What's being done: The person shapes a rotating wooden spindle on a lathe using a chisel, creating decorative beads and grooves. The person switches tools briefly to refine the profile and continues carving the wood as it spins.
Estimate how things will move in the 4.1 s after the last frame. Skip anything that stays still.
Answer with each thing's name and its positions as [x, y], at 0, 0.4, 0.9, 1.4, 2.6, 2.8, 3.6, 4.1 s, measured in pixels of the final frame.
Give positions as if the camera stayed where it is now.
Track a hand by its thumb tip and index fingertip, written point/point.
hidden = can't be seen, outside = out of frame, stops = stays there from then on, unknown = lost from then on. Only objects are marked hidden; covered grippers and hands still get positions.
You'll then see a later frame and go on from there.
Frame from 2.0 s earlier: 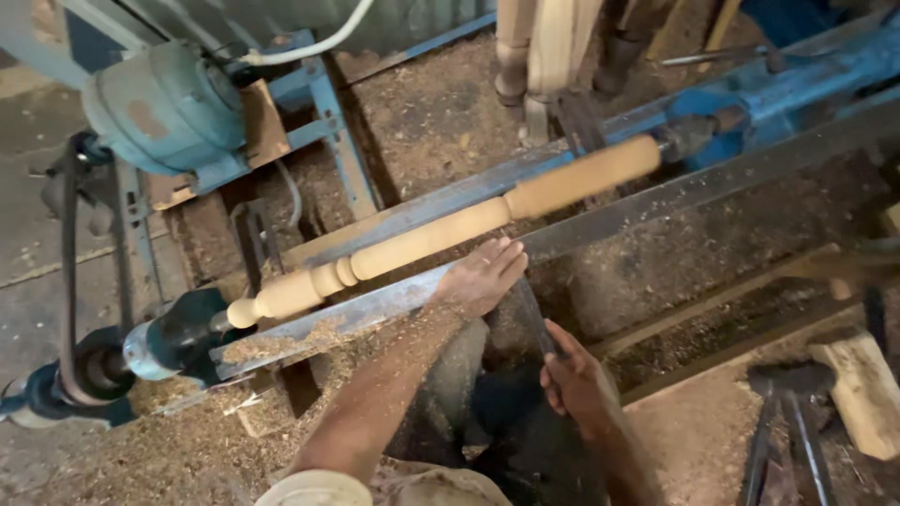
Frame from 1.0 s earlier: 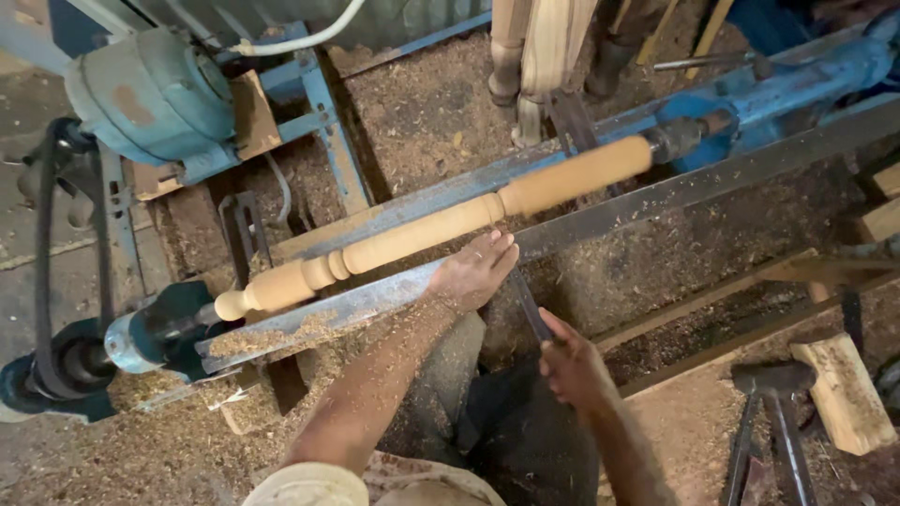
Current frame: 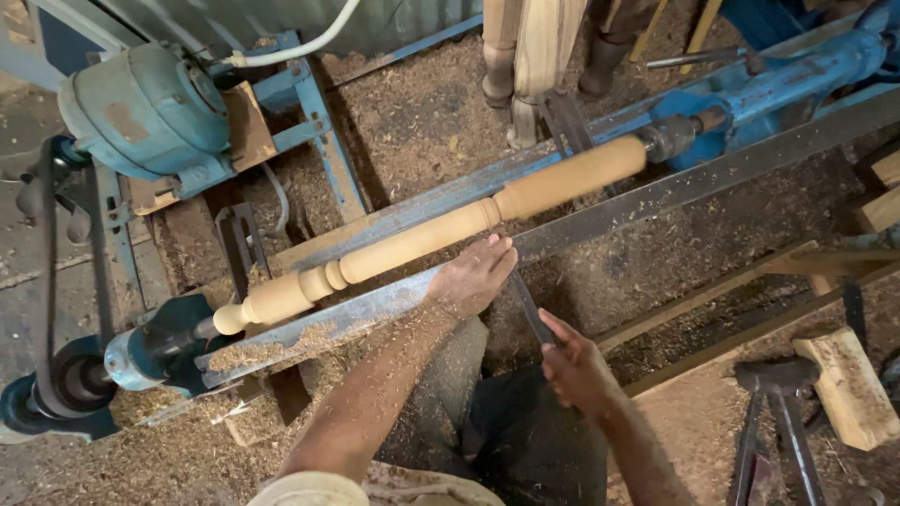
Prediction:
right hand: [544, 352]/[542, 313] [541, 350]/[540, 316] [538, 355]/[538, 316] [564, 342]/[554, 307] [553, 346]/[546, 315] [545, 345]/[538, 314] [551, 343]/[543, 312] [527, 356]/[530, 325]

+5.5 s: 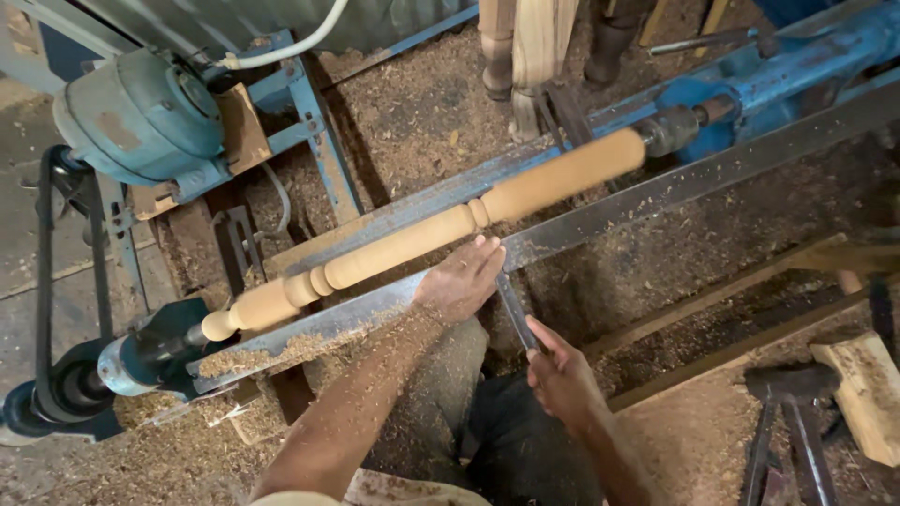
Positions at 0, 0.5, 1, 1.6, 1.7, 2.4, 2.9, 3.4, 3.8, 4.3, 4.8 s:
long steel turning chisel: [520, 325] [523, 322] [533, 319] [537, 320] [547, 337] [504, 345] [504, 333] [524, 329] [500, 332] [492, 337] [507, 332]
left hand: [494, 284]/[500, 251] [498, 284]/[509, 251] [503, 282]/[511, 249] [506, 286]/[517, 251] [523, 316]/[542, 286] [469, 301]/[496, 275] [467, 297]/[488, 265] [475, 287]/[481, 264] stops
right hand: [532, 359]/[530, 323] [532, 356]/[534, 325] [546, 354]/[545, 318] [545, 353]/[545, 316] [556, 354]/[555, 314] [510, 367]/[502, 366] [505, 358]/[509, 320] [539, 348]/[531, 316] [507, 357]/[507, 326] [492, 361]/[498, 329] [511, 357]/[509, 322]

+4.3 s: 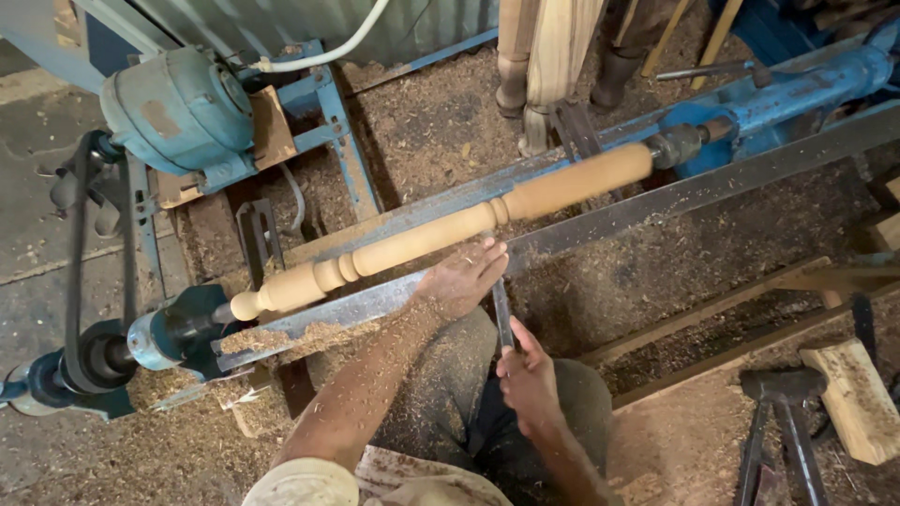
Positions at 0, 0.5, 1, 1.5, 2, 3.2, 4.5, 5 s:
long steel turning chisel: [505, 329] [519, 324] [539, 316] [514, 326] [504, 327] [511, 327] [524, 321] [523, 323]
right hand: [505, 351]/[510, 323] [523, 348]/[521, 317] [547, 330]/[533, 299] [518, 348]/[518, 318] [503, 351]/[508, 322] [519, 351]/[515, 322] [536, 346]/[533, 315] [529, 344]/[526, 314]

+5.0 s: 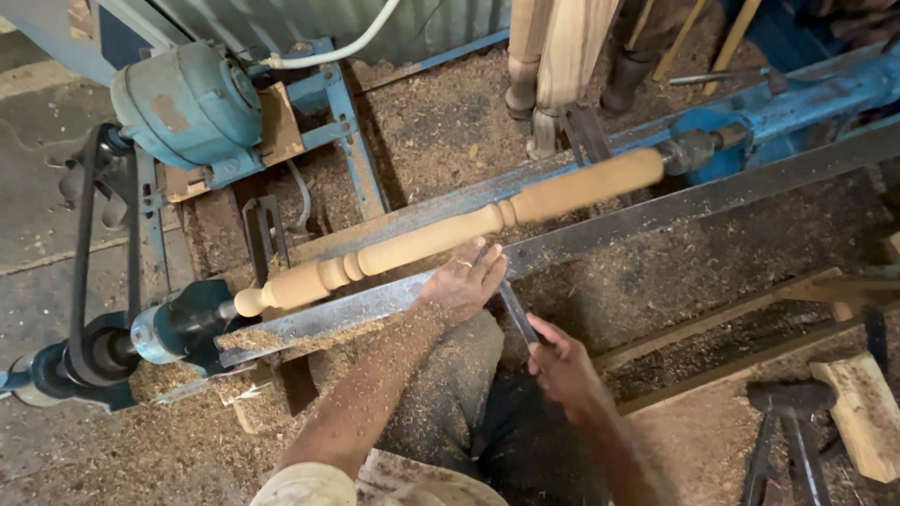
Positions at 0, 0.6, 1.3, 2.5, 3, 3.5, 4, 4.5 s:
long steel turning chisel: [526, 327] [508, 330] [510, 329] [531, 323] [500, 330] [518, 330] [497, 338] [484, 336]
left hand: [490, 280]/[499, 258] [495, 283]/[505, 258] [492, 285]/[506, 259] [494, 278]/[500, 255] [478, 289]/[491, 260] [470, 299]/[477, 272] [466, 298]/[480, 271] [466, 295]/[483, 268]
right hand: [532, 348]/[529, 318] [509, 355]/[512, 327] [511, 354]/[514, 324] [543, 344]/[539, 314] [501, 352]/[504, 323] [530, 349]/[520, 317] [505, 363]/[504, 335] [483, 362]/[488, 333]

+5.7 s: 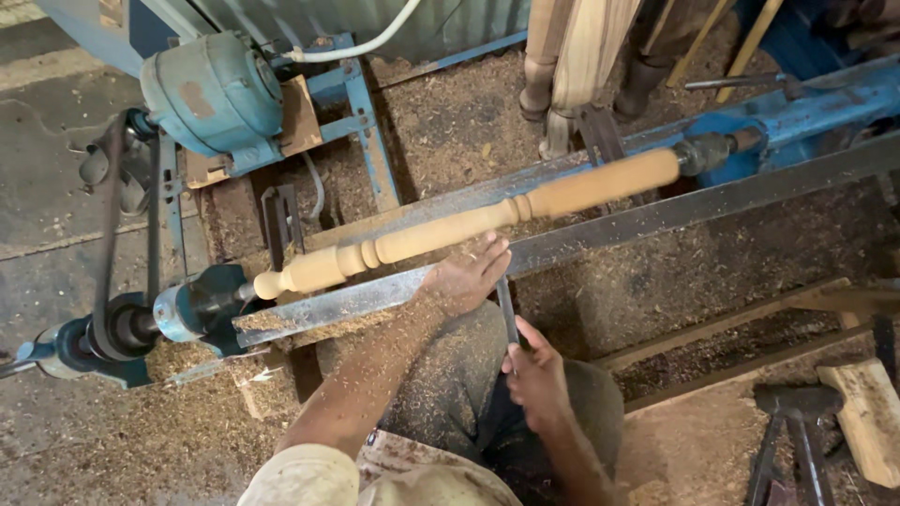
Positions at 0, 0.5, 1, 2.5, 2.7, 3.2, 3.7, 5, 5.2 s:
long steel turning chisel: [510, 325] [518, 325] [540, 321] [500, 325] [505, 326] [511, 334] [491, 339] [515, 330] [509, 328]
left hand: [490, 279]/[504, 254] [490, 284]/[500, 257] [495, 281]/[499, 260] [492, 279]/[512, 253] [483, 285]/[505, 260] [465, 302]/[477, 275] [465, 299]/[481, 272] [471, 297]/[484, 267] [478, 292]/[492, 263]
right hand: [512, 348]/[512, 321] [525, 352]/[525, 322] [552, 341]/[540, 311] [496, 347]/[505, 321] [502, 347]/[508, 322] [522, 358]/[513, 331] [495, 366]/[498, 339] [524, 352]/[518, 324] [518, 355]/[513, 329]

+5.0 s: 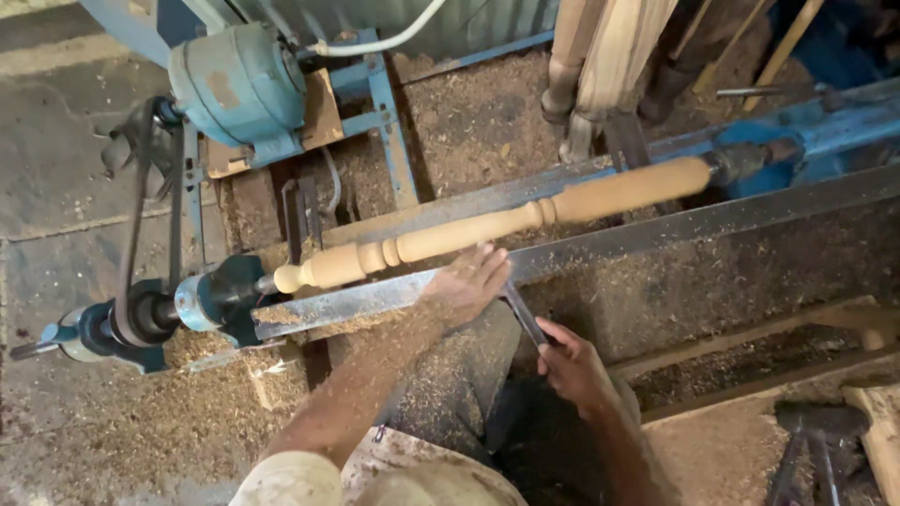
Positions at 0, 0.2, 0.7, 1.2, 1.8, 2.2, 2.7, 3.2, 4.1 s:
long steel turning chisel: [532, 326] [526, 324] [510, 324] [529, 320] [545, 321] [527, 322] [528, 322] [550, 316] [519, 319]
left hand: [489, 292]/[503, 262] [496, 287]/[511, 258] [500, 280]/[520, 256] [497, 286]/[511, 258] [502, 283]/[509, 256] [506, 280]/[520, 253] [503, 285]/[519, 256] [506, 275]/[511, 254] [506, 279]/[529, 248]
right hand: [540, 349]/[534, 320] [534, 352]/[529, 325] [509, 351]/[514, 324] [538, 351]/[534, 321] [553, 339]/[545, 311] [532, 350]/[530, 324] [531, 349]/[532, 322] [559, 338]/[550, 307] [515, 346]/[521, 319]

